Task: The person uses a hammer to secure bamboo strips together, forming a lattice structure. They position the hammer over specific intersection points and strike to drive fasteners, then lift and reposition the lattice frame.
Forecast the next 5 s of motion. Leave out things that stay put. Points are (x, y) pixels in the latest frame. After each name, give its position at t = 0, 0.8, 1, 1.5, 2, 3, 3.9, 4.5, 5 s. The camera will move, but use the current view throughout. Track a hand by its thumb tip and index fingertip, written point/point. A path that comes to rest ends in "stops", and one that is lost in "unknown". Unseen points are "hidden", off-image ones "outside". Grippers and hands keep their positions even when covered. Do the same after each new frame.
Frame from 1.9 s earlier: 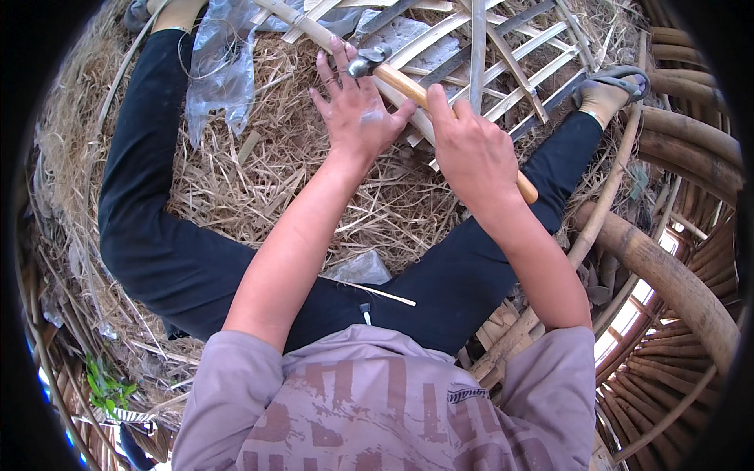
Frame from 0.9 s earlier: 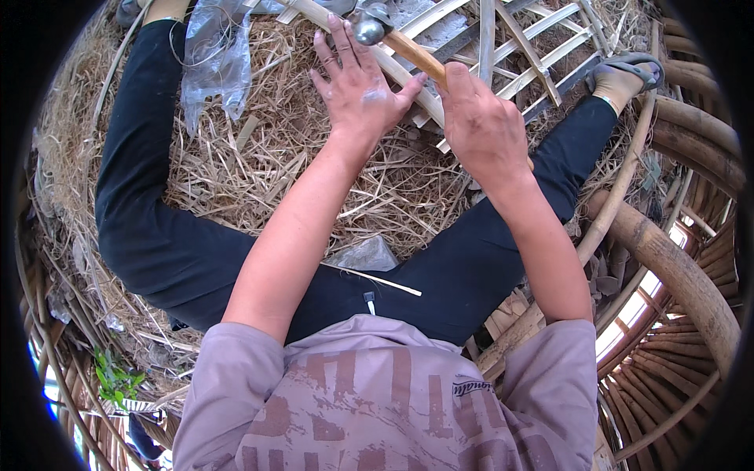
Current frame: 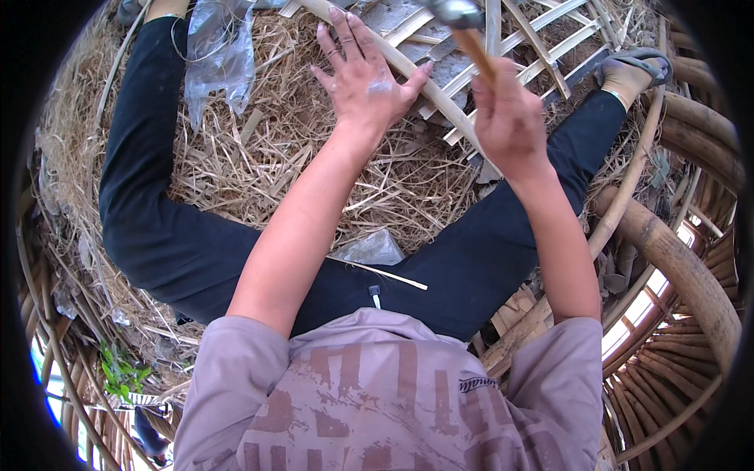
ball-peen hammer with wooden handle: (488, 73) (468, 62) (457, 67) (462, 71) (463, 80) (484, 66) (461, 67) (450, 79) (456, 57)
right hand: (468, 74)/(482, 73) (449, 65)/(465, 66) (445, 71)/(457, 71) (455, 63)/(466, 59) (450, 77)/(464, 74) (458, 72)/(470, 65) (453, 75)/(463, 73) (446, 72)/(458, 70) (444, 61)/(457, 60)

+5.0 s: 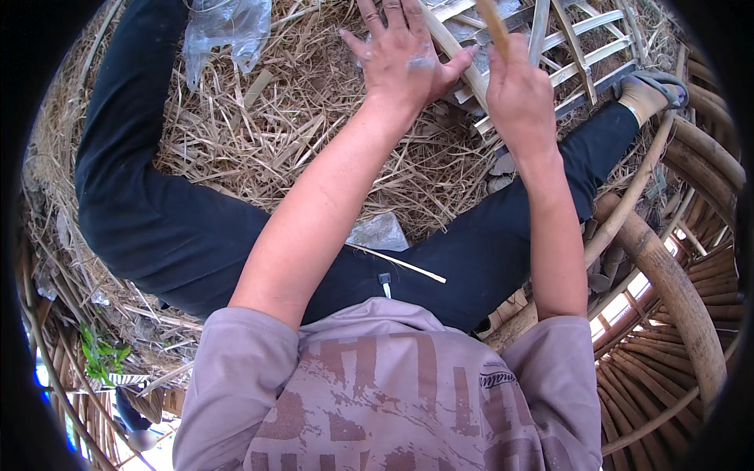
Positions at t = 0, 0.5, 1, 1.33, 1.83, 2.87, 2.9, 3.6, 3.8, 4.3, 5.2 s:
ball-peen hammer with wooden handle: (504, 49) (512, 55) (516, 57) (512, 54) (503, 59) (466, 85) (469, 83) (515, 94) (556, 134) (556, 186) (544, 180)
right hand: (493, 50)/(504, 52) (501, 51)/(513, 52) (499, 57)/(512, 56) (496, 54)/(505, 51) (490, 54)/(497, 61) (459, 65)/(470, 74) (460, 64)/(470, 74) (509, 75)/(514, 88) (554, 117)/(548, 126) (576, 172)/(558, 173) (564, 155)/(546, 159)

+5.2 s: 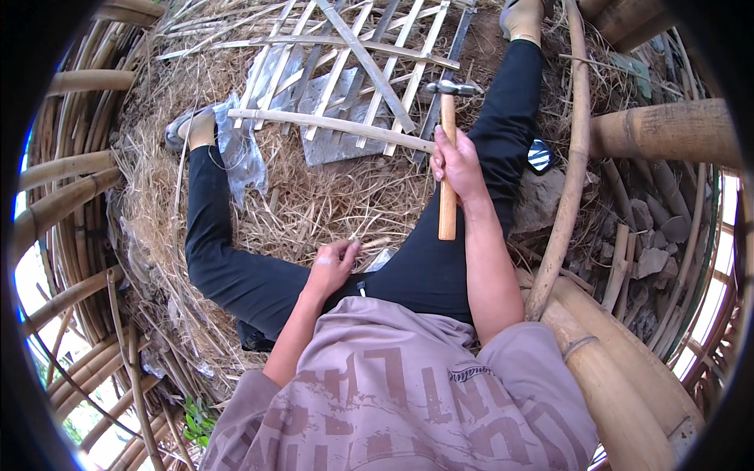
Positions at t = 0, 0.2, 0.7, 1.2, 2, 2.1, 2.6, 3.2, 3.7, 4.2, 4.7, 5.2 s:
ball-peen hammer with wooden handle: (448, 155) (447, 155) (349, 204) (312, 240) (308, 251) (309, 252) (311, 255) (312, 254) (311, 234) (359, 191) (424, 156) (441, 147)
black smartphone: (538, 155) (538, 155) (538, 155) (508, 130) (516, 152) (521, 162) (546, 182) (546, 177) (544, 191) stops
left hand: (360, 244)/(355, 254) (358, 230)/(350, 241) (330, 167)/(361, 164) (283, 197)/(292, 215) (295, 210)/(299, 226) (296, 211)/(299, 226) (302, 213)/(306, 228) (308, 213)/(310, 228) (290, 193)/(301, 213) (303, 165)/(330, 167) (299, 123)/(305, 126) (284, 114)/(293, 115)
right hand: (439, 126)/(439, 141) (432, 127)/(435, 141) (346, 215)/(360, 201) (504, 139)/(528, 115) (505, 168)/(541, 147) (505, 173)/(545, 158) (531, 186)/(571, 186) (519, 177)/(563, 173) (340, 238)/(366, 199) (338, 220)/(348, 204) (397, 161)/(415, 169) (429, 147)/(429, 154)

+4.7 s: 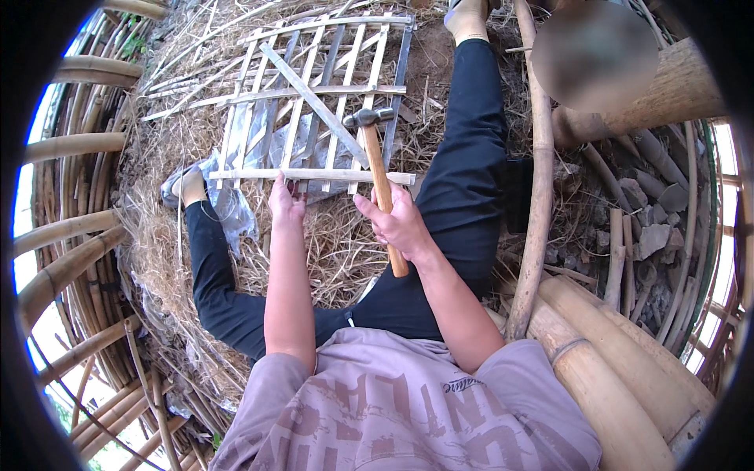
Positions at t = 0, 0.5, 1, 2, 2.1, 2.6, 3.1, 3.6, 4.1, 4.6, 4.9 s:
ball-peen hammer with wooden handle: (382, 188) (394, 177) (423, 180) (553, 338) (615, 327) outside outside outside outside outside hidden
bamboo lattice panel: (316, 97) (305, 94) (293, 80) (262, 23) (265, 20) (273, 10) (278, 4) outside (272, 7) (269, 4) (242, 6)
left hand: (276, 171)/(284, 172) (259, 165)/(268, 164) (232, 120)/(249, 117) (114, 77)/(138, 39) (113, 72)/(145, 31) (133, 35)/(181, 13) (99, 82)/(104, 73) (137, 83)/(124, 90) (160, 64)/(171, 61) (150, 59)/(150, 74) (118, 73)/(119, 86)
right hand: (356, 198)/(376, 202) (381, 180)/(385, 186) (437, 207)/(414, 199) (567, 358)/(524, 289) (636, 294)/(572, 233) outside outside outside outside outside unknown

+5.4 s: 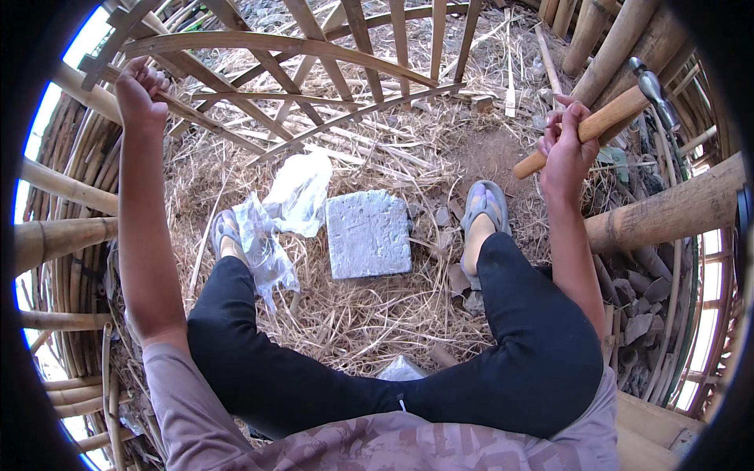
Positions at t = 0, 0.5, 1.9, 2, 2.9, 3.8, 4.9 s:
ball-peen hammer with wooden handle: (594, 125) (562, 123) hidden hidden (529, 120) (522, 120) (527, 110)
bamboo lattice panel: (324, 61) (337, 82) (322, 100) (323, 101) (322, 100) (323, 100) (317, 93)
left hand: (148, 53)/(136, 80) (195, 63)/(188, 80) (192, 110)/(187, 123) (192, 109)/(187, 124) (192, 109)/(188, 121) (192, 109)/(187, 122) (182, 116)/(195, 111)
right hand: (572, 106)/(556, 98) (534, 114)/(517, 116) unknown

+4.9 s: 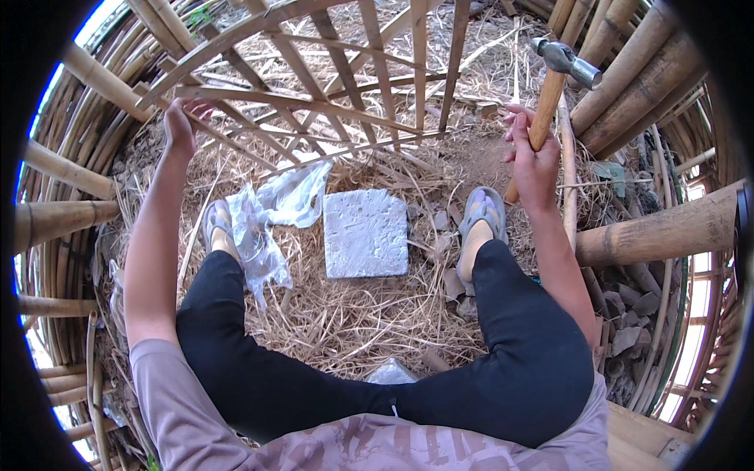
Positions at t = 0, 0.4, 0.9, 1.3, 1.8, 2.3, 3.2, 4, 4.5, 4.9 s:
ball-peen hammer with wooden handle: (542, 120) (590, 96) (575, 77) (580, 100) (591, 136) (588, 144) (588, 143) (585, 147) (582, 145) (591, 158)
bamboo lattice panel: (324, 85) (338, 89) (344, 99) (364, 117) (352, 152) (363, 152) (380, 149) (386, 151) (383, 151) (380, 130)
left hand: (182, 98)/(196, 94) (177, 120)/(196, 112) (173, 158)/(185, 150) (197, 208)/(185, 184) (174, 278)/(162, 272) (235, 231)/(225, 166) (268, 187)/(264, 154) (281, 181)/(262, 157) (281, 179)/(260, 158) (267, 164)/(242, 146)
right hand: (517, 114)/(505, 108) (548, 85)/(542, 60) (529, 58)/(532, 38) (539, 79)/(534, 72) (548, 121)/(549, 107) (554, 125)/(547, 110) (561, 120)/(554, 104) (561, 120)/(553, 105) (561, 120)/(552, 99) (599, 117)/(588, 105)

